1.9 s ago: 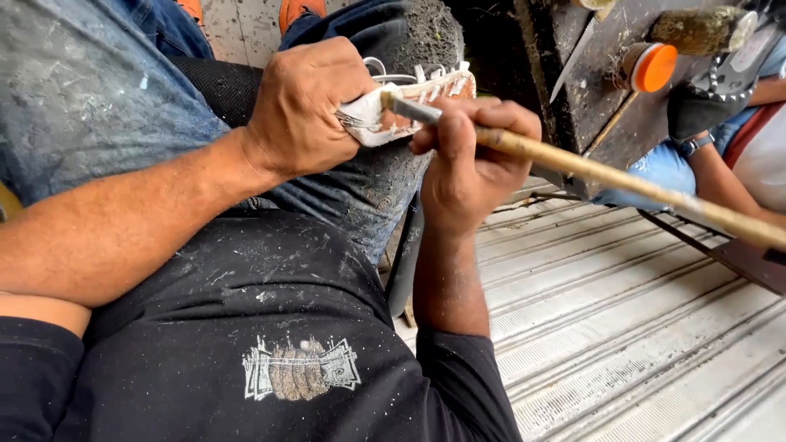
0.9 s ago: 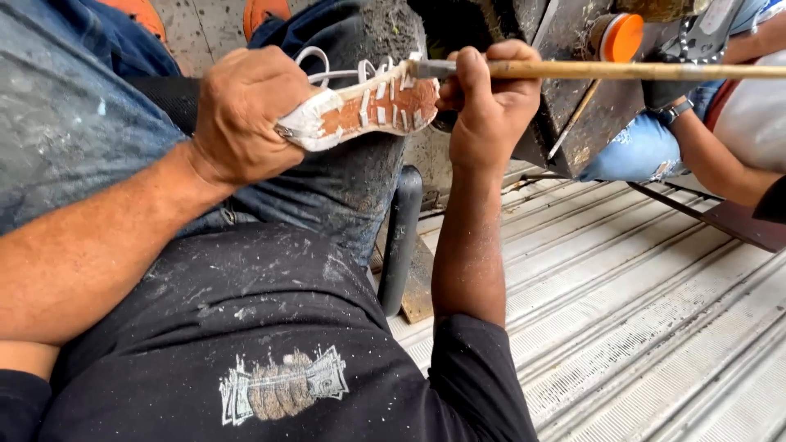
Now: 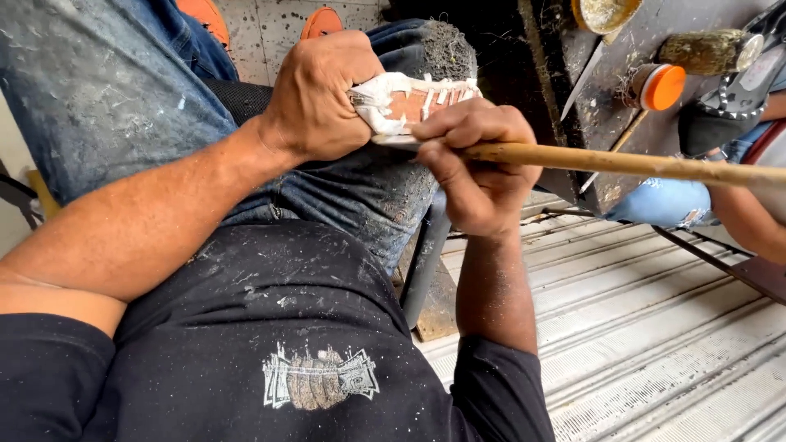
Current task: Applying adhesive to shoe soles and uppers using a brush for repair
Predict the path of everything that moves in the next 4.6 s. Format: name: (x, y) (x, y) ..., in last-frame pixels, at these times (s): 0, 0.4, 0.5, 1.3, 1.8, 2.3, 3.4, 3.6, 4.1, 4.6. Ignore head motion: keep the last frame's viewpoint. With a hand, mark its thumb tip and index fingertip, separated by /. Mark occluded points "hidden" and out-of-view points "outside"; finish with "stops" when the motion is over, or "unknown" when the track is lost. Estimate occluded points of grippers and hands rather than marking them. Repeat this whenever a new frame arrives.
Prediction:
white strappy sandal with brown underside: (413, 106) (414, 102) (415, 113) (345, 137) (343, 171) (364, 186) (358, 201) (351, 198) (354, 209) (357, 202)
long wooden-handled glue brush: (602, 161) (601, 146) (633, 136) outside (752, 111) (544, 249) (544, 272) (564, 267) (596, 240) (513, 261)
left hand: (380, 94)/(357, 108) (420, 95)/(378, 105) (376, 93)/(360, 109) (339, 103)/(346, 107) (351, 91)/(358, 107) (380, 138)/(382, 136) (376, 140)/(376, 151) (376, 155)/(371, 149) (383, 166)/(380, 168) (370, 152)/(382, 160)
right hand: (425, 144)/(457, 141) (447, 110)/(476, 110) (490, 72)/(513, 81) outside (693, 8)/(695, 10) (414, 178)/(438, 183) (399, 228)/(413, 243) (397, 236)/(417, 239) (448, 193)/(473, 204) (384, 222)/(419, 224)

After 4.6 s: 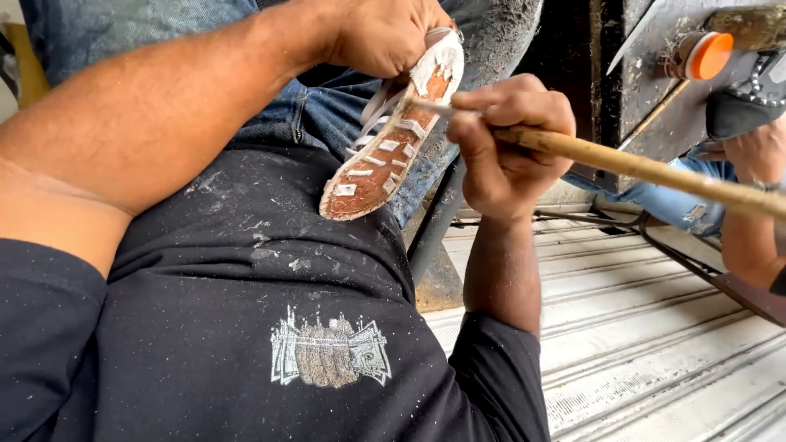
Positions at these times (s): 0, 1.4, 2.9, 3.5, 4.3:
white strappy sandal with brown underside: (394, 133) (391, 136) (403, 159) (402, 134) (461, 63)
long wooden-handled glue brush: (608, 160) (649, 167) outside outside (665, 151)
left hand: (418, 77)/(431, 86) (431, 83)/(421, 86) (378, 165)/(402, 151) (386, 129)/(418, 124) (460, 29)/(469, 44)
right hand: (458, 115)/(498, 119) (498, 121)/(532, 130) outside outside (537, 106)/(564, 103)

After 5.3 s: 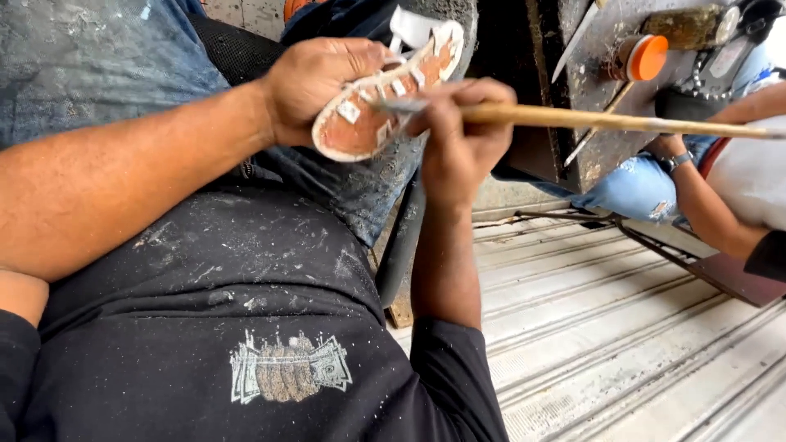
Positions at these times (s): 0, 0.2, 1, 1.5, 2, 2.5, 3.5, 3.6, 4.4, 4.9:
white strappy sandal with brown underside: (387, 92) (397, 90) (371, 76) (340, 58) hidden hidden (407, 71) (409, 66) (392, 73) (383, 80)
long wooden-handled glue brush: (583, 119) (618, 126) (764, 56) outside (763, 13) (705, 47) (655, 144) (648, 159) (630, 149) (609, 158)
left hand: (382, 61)/(401, 81) (346, 87)/(403, 66) (342, 72)/(363, 39) (309, 19)/(343, 29) unknown
right hand: (431, 109)/(453, 109) (468, 81)/(491, 93) outside outside outside outside (486, 55)/(510, 66) (486, 59)/(512, 73) (499, 65)/(516, 73) (422, 88)/(454, 90)

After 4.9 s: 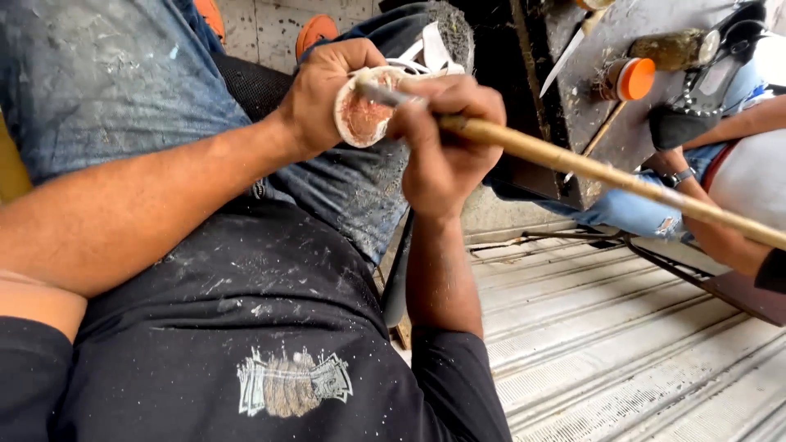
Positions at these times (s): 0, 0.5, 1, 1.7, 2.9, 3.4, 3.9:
white strappy sandal with brown underside: (378, 103) (392, 99) (404, 87) (380, 90) (348, 37) (342, 19) (350, 32)
long wooden-handled glue brush: (577, 165) (586, 174) (585, 160) (617, 157) hidden hidden hidden
left hand: (402, 92)/(384, 94) (406, 72)/(398, 89) (395, 64)/(394, 79) (357, 60)/(363, 73) (351, 30)/outside outside outside
right hand: (408, 108)/(437, 109) (429, 105)/(452, 113) (430, 125)/(454, 127) (471, 84)/(484, 101) unknown

